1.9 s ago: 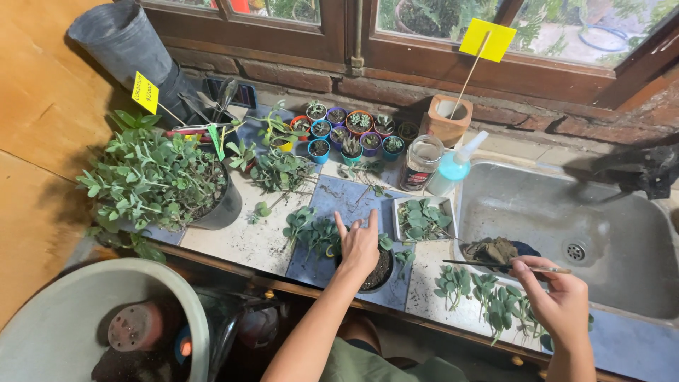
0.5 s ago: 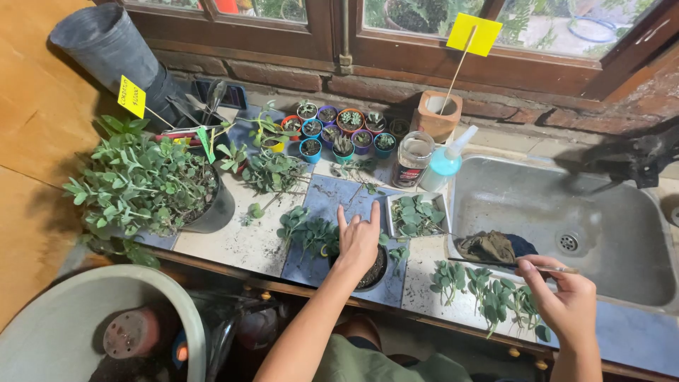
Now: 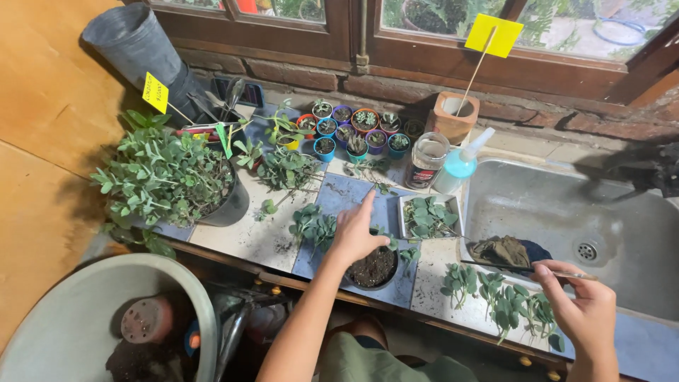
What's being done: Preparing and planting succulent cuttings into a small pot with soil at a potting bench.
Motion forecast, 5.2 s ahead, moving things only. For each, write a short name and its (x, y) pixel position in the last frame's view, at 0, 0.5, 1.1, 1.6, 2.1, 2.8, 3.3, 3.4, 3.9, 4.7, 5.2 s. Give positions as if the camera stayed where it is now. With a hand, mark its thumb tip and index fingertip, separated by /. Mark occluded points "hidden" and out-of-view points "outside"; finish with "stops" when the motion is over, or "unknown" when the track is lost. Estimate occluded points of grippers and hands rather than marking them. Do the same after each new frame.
thin paintbrush: (527, 270) (518, 263) (526, 275) (505, 263) (483, 262) (432, 237) (430, 236) (420, 239) (381, 229) (390, 225) (387, 226)
round-leaved succulent cutting: (386, 240) (386, 240) (386, 240) (382, 236) (384, 238) (367, 213) (365, 207) (363, 208) (334, 212) (323, 214) (325, 214)
left hand: (392, 242)/(373, 188) (363, 242)/(364, 211) (380, 241)/(376, 232) (375, 231)/(385, 227) (376, 233)/(384, 229) (368, 218)/(373, 201) (369, 212)/(369, 202) (369, 212)/(365, 206) (346, 217)/(346, 206) (343, 216)/(329, 203) (340, 227)/(335, 204)
right hand: (542, 269)/(537, 275) (531, 260)/(526, 263) (540, 272)/(536, 276) (511, 260)/(506, 261) (486, 259)/(482, 258) (440, 240)/(436, 237) (435, 241)/(432, 234) (420, 242)/(418, 235) (384, 229)/(381, 227) (386, 225)/(387, 227) (382, 230)/(384, 229)

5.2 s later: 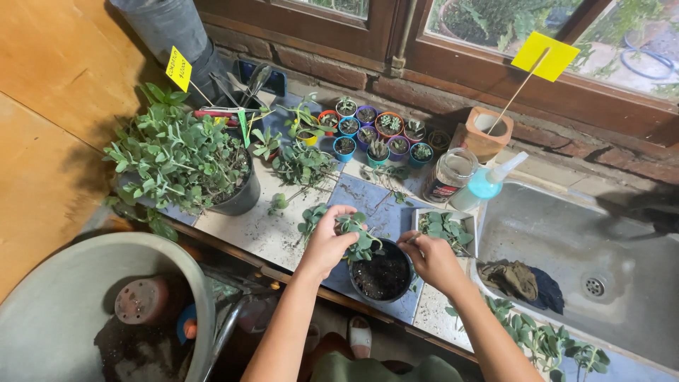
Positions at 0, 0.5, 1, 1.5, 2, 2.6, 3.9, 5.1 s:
thin paintbrush: (405, 242) (404, 241) (400, 244) (404, 246) (414, 244) (391, 248) (415, 255) (486, 265)
round-leaved succulent cutting: (356, 231) (359, 228) (368, 226) (367, 227) (365, 230) (367, 226) (390, 237) (397, 253)
left hand: (359, 239)/(356, 213) (360, 228)/(357, 211) (369, 224)/(368, 211) (366, 225)/(365, 213) (363, 227)/(362, 217) (366, 224)/(365, 212) (383, 235)/(393, 224) (386, 246)/(397, 243)
right hand: (400, 246)/(402, 245) (397, 244)/(396, 243) (391, 247)/(396, 250) (399, 251)/(398, 250) (404, 248)/(402, 245) (389, 252)/(388, 250) (414, 256)/(413, 254) (494, 268)/(485, 265)

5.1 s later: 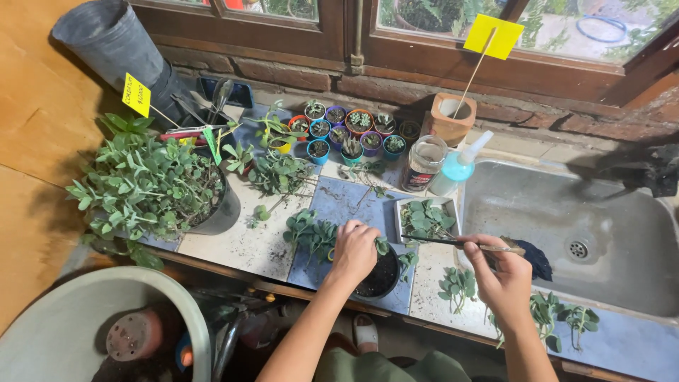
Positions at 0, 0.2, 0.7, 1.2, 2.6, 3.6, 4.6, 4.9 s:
thin paintbrush: (463, 244) (463, 244) (464, 240) (462, 239) (512, 250) outside outside outside
round-leaved succulent cutting: (381, 245) (380, 246) (381, 245) (381, 248) hidden hidden (366, 248) (366, 248)
small succulent cutting: (450, 285) (450, 285) (450, 285) (450, 285) (450, 285) (450, 285) (450, 280) (437, 275)
left hand: (370, 240)/(380, 235) (369, 242)/(379, 237) (367, 244)/(377, 240) (363, 246)/(373, 243) (392, 265)/(386, 230) (394, 266)/(392, 233) (440, 306)/(443, 306) (440, 297)/(435, 299)
right hand: (470, 246)/(462, 244) (468, 245)/(462, 242) (471, 242)/(463, 238) (470, 242)/(462, 238) (524, 253)/(517, 249) outside outside (566, 380)/outside

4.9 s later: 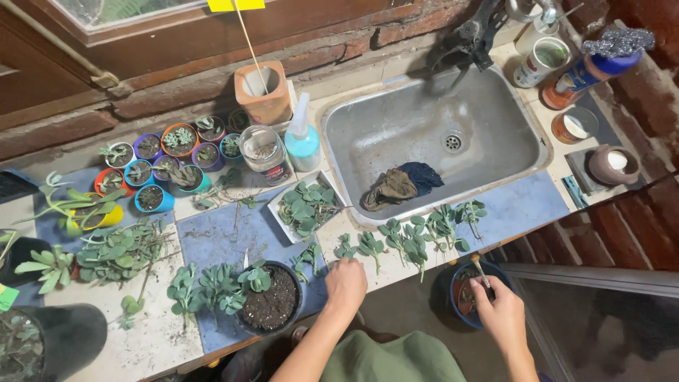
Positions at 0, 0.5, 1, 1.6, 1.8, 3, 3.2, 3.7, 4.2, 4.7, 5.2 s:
thin paintbrush: (485, 280) (495, 289) (440, 289) (442, 291) (452, 295) (432, 281) (423, 279) (402, 279) (395, 289) (357, 250) (331, 289)
large leafy succulent cutting: (415, 243) (415, 243) (415, 243) (417, 244) (428, 247) (405, 247) (399, 246) (374, 242) (359, 242) (301, 240) (281, 263)
left hand: (356, 267)/(354, 270) (391, 255)/(372, 257) (374, 259)/(370, 266) (388, 261)/(378, 276) (404, 272)/(395, 288) (395, 279)/(401, 271) (390, 285)/(391, 268) (372, 282)/(371, 270) (360, 273)/(362, 267) (304, 270)/(309, 269) (285, 283)/(284, 275)
right hand: (476, 283)/(473, 286) (485, 289)/(485, 298) (419, 279)/(426, 300) (424, 272)/(428, 288) (432, 280)/(435, 293) (403, 278)/(407, 283) (393, 279)/(395, 277) (376, 276)/(378, 279) (366, 272)/(374, 277) (321, 219)/(330, 228) (300, 294)/(304, 300)

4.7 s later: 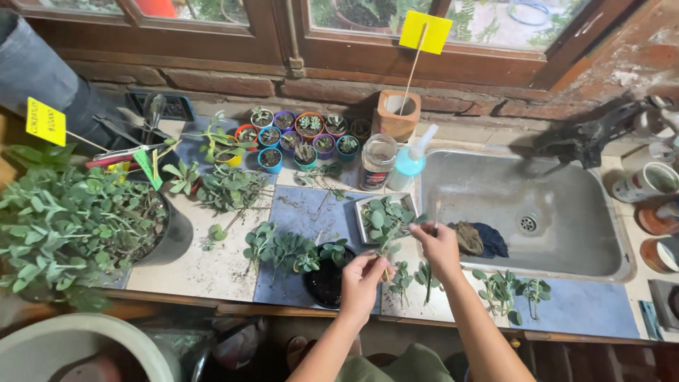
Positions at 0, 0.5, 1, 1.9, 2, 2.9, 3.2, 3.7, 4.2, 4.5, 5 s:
thin paintbrush: (431, 265) (403, 284) (406, 295) (383, 266) (370, 269) (301, 274) (302, 285) (308, 281) (314, 273) stops
large leafy succulent cutting: (386, 236) (361, 247) (380, 269) (282, 255) (270, 255) (248, 251) (252, 252) (260, 254) (262, 255) (266, 255) (270, 256)
left hand: (384, 259)/(387, 260) (366, 262)/(366, 256) (380, 275)/(377, 265) (288, 265)/(281, 251) (275, 270)/(268, 256) (248, 265)/(253, 259) (250, 267)/(253, 259) (260, 270)/(262, 260) (265, 270)/(267, 261) (271, 272)/(271, 261) (274, 273)/(274, 261)
right hand: (410, 226)/(413, 237) (376, 276)/(374, 285) (382, 283)/(386, 286) (398, 260)/(388, 262) (379, 267)/(376, 264) (301, 280)/(301, 274) (303, 292)/(305, 285) (306, 285)/(310, 276) (316, 276)/(319, 272) (308, 279)/(310, 275) (309, 273)/(314, 273)

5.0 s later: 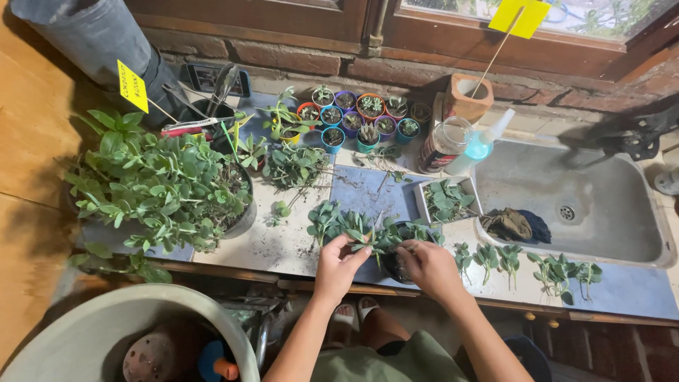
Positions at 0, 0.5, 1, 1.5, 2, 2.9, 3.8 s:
thin paintbrush: (401, 248) (403, 253) (408, 262) (406, 263) (417, 262) (492, 271) (487, 275)
large leafy succulent cutting: (363, 232) (365, 235) (365, 234) (370, 234) (385, 245) (380, 239) (392, 252)
left hand: (370, 248)/(366, 238) (371, 252)/(366, 241) (369, 248)/(369, 243) (373, 246)/(373, 239) (383, 259)/(382, 252) (379, 252)/(377, 244) (389, 267)/(392, 259)
right hand: (398, 251)/(401, 250) (402, 256)/(402, 253) (406, 264)/(405, 258) (400, 267)/(401, 261) (413, 265)/(412, 258) (502, 275)/(496, 270) (501, 283)/(497, 277)

